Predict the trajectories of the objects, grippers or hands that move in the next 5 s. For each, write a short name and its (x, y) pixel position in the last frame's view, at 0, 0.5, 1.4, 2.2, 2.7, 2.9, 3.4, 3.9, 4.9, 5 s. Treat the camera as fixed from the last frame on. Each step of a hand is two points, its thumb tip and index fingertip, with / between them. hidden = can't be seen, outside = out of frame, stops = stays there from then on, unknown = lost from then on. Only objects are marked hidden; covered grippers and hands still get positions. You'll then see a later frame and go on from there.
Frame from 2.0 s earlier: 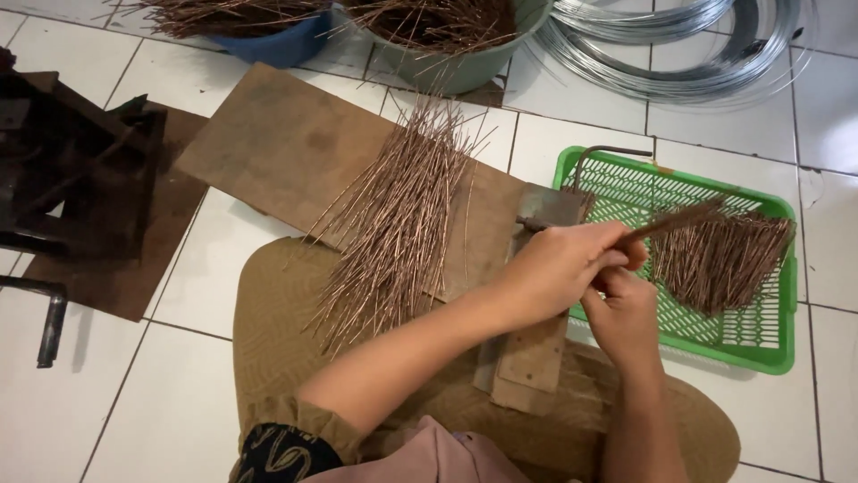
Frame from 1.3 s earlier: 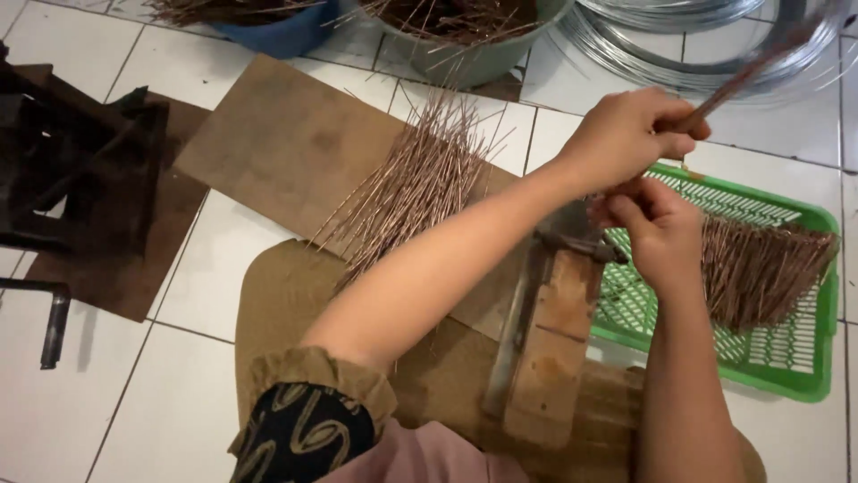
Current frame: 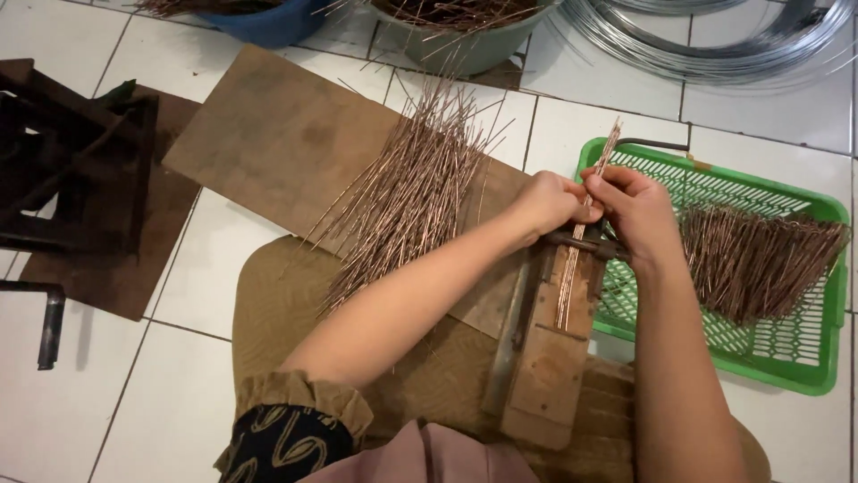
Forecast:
small bundle of copper wires: (586, 221) (585, 224) (583, 227) (581, 232) (577, 246) (572, 283) (565, 321) (568, 311) (562, 300) (564, 296)
wooden bending jig with metal lever: (560, 306) (560, 306) (560, 306) (558, 305) (559, 308) (563, 324) (557, 305) (567, 293) (570, 304) (571, 305)
left hand: (587, 214)/(594, 199) (601, 221)/(591, 201) (596, 230)/(578, 202) (578, 279)/(518, 218) (578, 269)/(523, 214) (578, 266)/(527, 216) (590, 278)/(520, 213) (591, 277)/(538, 212) (572, 268)/(573, 221) (571, 268)/(575, 230)
right hand: (591, 177)/(591, 167) (586, 180)/(587, 172) (583, 185)/(587, 175) (605, 162)/(636, 136) (791, 47)/outside (852, 319)/outside outside (556, 461)/(578, 454) (603, 86)/(612, 73) (602, 102)/(609, 82)

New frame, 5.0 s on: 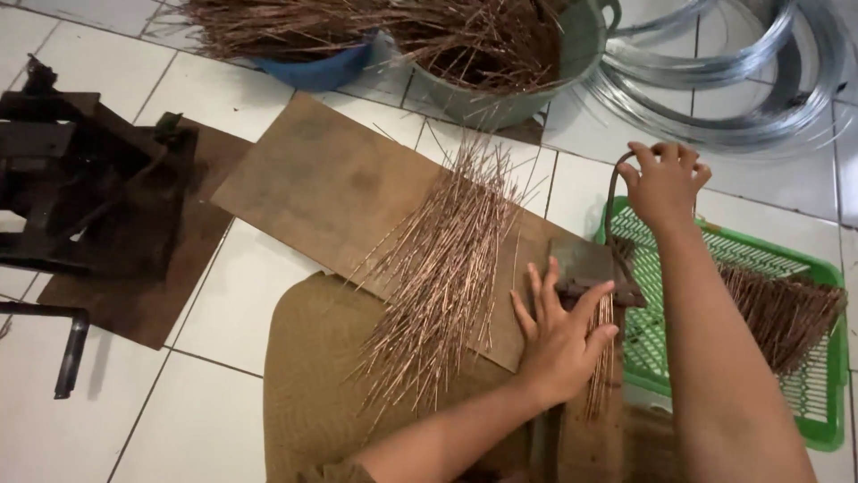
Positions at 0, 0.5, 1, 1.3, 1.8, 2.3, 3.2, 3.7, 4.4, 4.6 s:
small bundle of copper wires: (603, 352) (603, 352) (611, 330) (610, 311) (604, 267) (665, 271) hidden hidden hidden hidden
wooden bending jig with metal lever: (590, 354) (587, 357) (587, 357) (587, 357) (587, 357) (587, 357) (598, 337) (593, 332) (582, 349) (575, 353)
long brown wooden board: (395, 228) (395, 228) (395, 228) (395, 228) (395, 228) (395, 228) (395, 228) (395, 228) (372, 264) (362, 276)
left hand: (611, 326)/(612, 288) (621, 332)/(617, 290) (603, 322)/(546, 267) (594, 315)/(557, 260) (583, 311)/(556, 257) (582, 309)/(549, 260) (641, 396)/(591, 289) (454, 265)/(401, 227) (279, 276)/(294, 270) (307, 277)/(239, 281)
right hand: (624, 167)/(629, 150) (590, 394)/(609, 379) (624, 381)/(616, 374) (621, 357)/(614, 350) (619, 307)/(617, 299) (660, 290)/(658, 289) (640, 280)/(625, 281) (661, 287)/(628, 269) (657, 289)/(620, 278) (646, 292)/(610, 280)

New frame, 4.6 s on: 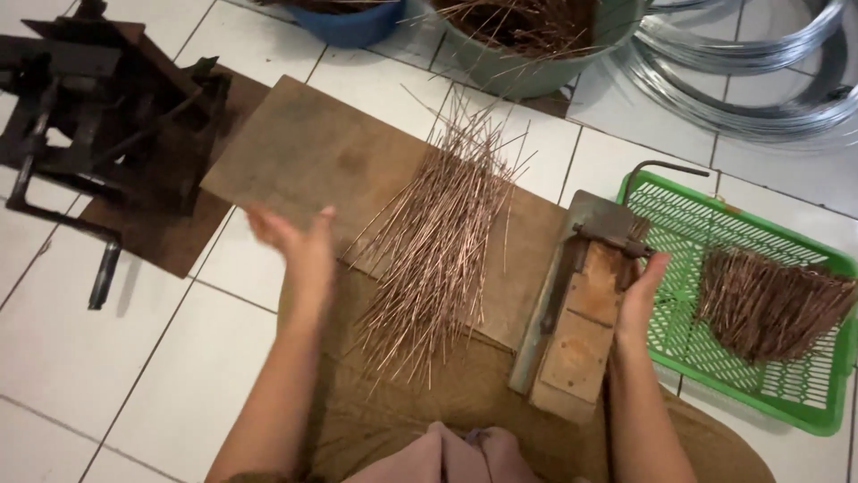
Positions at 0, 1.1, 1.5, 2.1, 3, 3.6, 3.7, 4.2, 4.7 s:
small bundle of copper wires: hidden hidden hidden (510, 247) (533, 270) (541, 255) (537, 257) (620, 310) (748, 261)
loose pile of copper wires: (440, 248) (450, 234) (447, 243) (475, 252) (461, 239) (456, 232) stops
left hand: (338, 203)/(273, 203) (443, 269)/(427, 243) (427, 212)/(399, 184) (462, 237)/(447, 224) (477, 286)/(476, 259) (497, 262)/(496, 232) (501, 253)/(502, 229) (478, 232)/(490, 221) (501, 248)/(473, 187)
right hand: (667, 242)/(630, 239) (469, 255)/(488, 252) (482, 239)/(494, 243) (504, 256)/(515, 257) (520, 272)/(514, 263) (525, 263)/(512, 254) (521, 264)/(508, 256) (677, 289)/(642, 297) (732, 249)/(714, 240)

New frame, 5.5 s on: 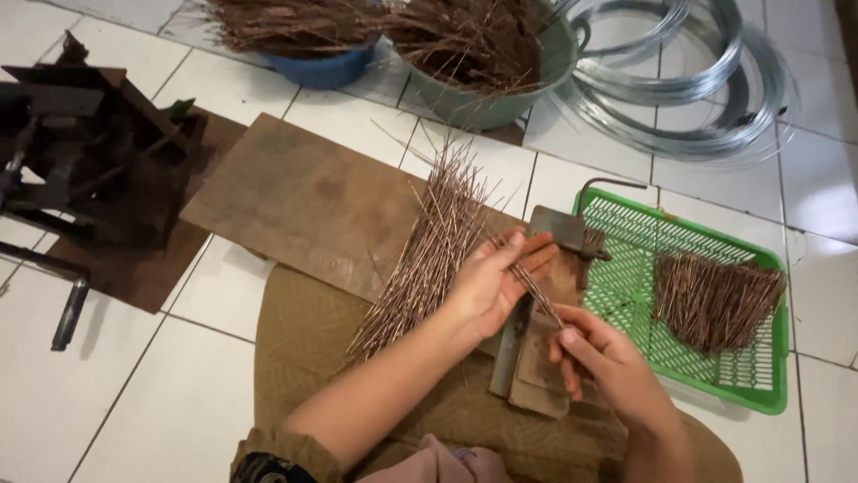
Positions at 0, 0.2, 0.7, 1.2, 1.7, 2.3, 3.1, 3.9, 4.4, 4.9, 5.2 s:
small bundle of copper wires: (534, 288) (537, 300) (584, 200) (595, 235) (660, 238) (688, 217) (597, 171) (575, 240) stops
left hand: (523, 241)/(524, 236) (514, 256)/(518, 245) (597, 211)/(622, 195) (611, 226)/(632, 222) (659, 281)/(672, 241) (673, 232)/(685, 226) (614, 156)/(616, 157) (586, 218)/(580, 218) (589, 227)/(571, 208) (575, 293)/(552, 240) (578, 286)/(525, 232)
right hand: (563, 333)/(545, 309) (566, 340)/(553, 317) (578, 277)/(568, 264) (614, 290)/(561, 295) (587, 302)/(589, 298) (602, 271)/(611, 282) (576, 205)/(577, 210) (579, 191)/(579, 186) (584, 193)/(588, 189) stops

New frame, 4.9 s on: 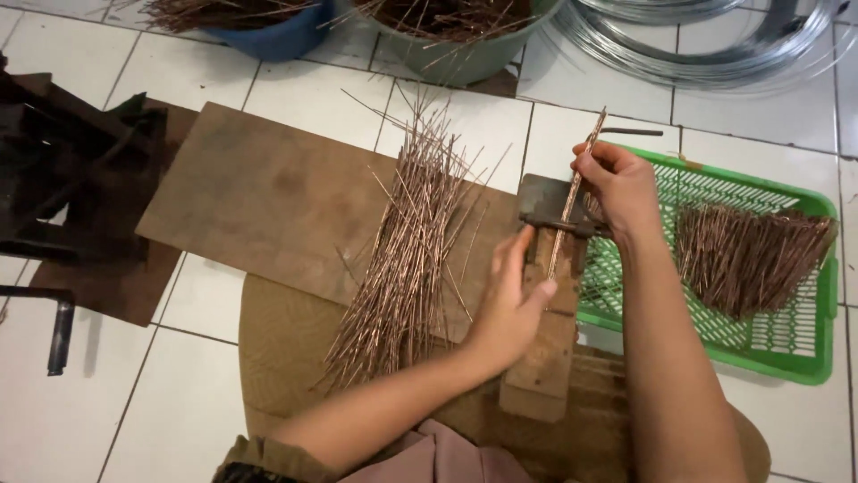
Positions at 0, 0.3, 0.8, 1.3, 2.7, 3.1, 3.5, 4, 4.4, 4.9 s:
small bundle of copper wires: (571, 204) (569, 212) (566, 215) (571, 214) (546, 279) (544, 277) (555, 286) (568, 277) (560, 222) (615, 214)
left hand: (556, 290)/(529, 225) (565, 274)/(503, 213) (561, 272)/(513, 219) (560, 259)/(514, 208) (558, 251)/(495, 201) (555, 251)/(504, 192) (563, 254)/(556, 203) (571, 257)/(565, 213) (541, 257)/(524, 197) (528, 302)/(545, 250)
right hand: (577, 155)/(580, 148) (573, 160)/(577, 152) (592, 149)/(619, 128) (649, 42)/(723, 1) outside (586, 142)/(600, 124) (566, 320)/(584, 307) (574, 331)/(567, 321) (565, 263)/(564, 261) (608, 231)/(609, 233)

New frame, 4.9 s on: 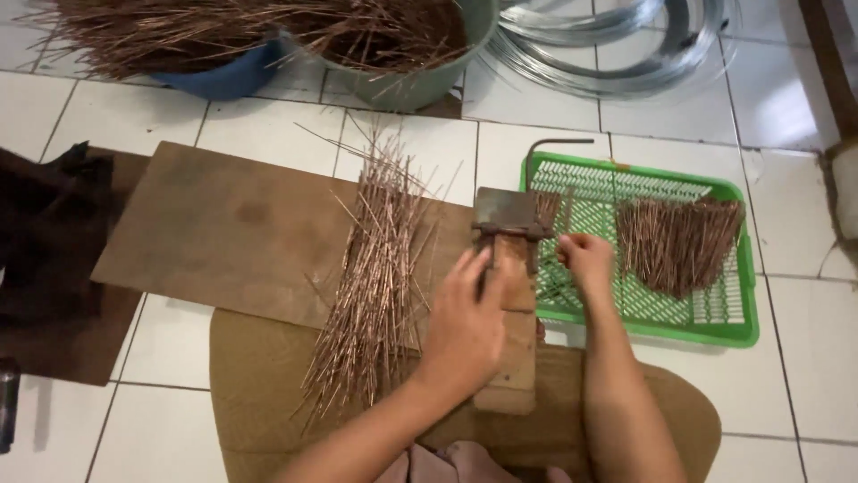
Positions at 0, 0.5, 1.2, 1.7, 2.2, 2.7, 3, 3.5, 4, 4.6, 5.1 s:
small bundle of copper wires: hidden hidden hidden (426, 253) (447, 263) (456, 268) (465, 236) (569, 185) (576, 168) (541, 179) (508, 220)
left hand: (495, 308)/(504, 258) (420, 302)/(412, 300) (385, 259)/(368, 243) (375, 250)/(375, 234) (403, 238)/(416, 230) (390, 222)/(393, 202) (430, 247)/(381, 196) (571, 212)/(594, 196) (578, 211)/(597, 200) (548, 207)/(561, 188) (518, 205)/(530, 192)
right hand: (559, 237)/(560, 239) (546, 248)/(546, 257) (409, 287)/(433, 275) (428, 268)/(429, 263) (468, 301)/(455, 296) (476, 317)/(463, 308) (492, 313)/(478, 301) (532, 260)/(523, 237) (538, 254)/(525, 228) (527, 263)/(515, 243) (527, 274)/(503, 259)

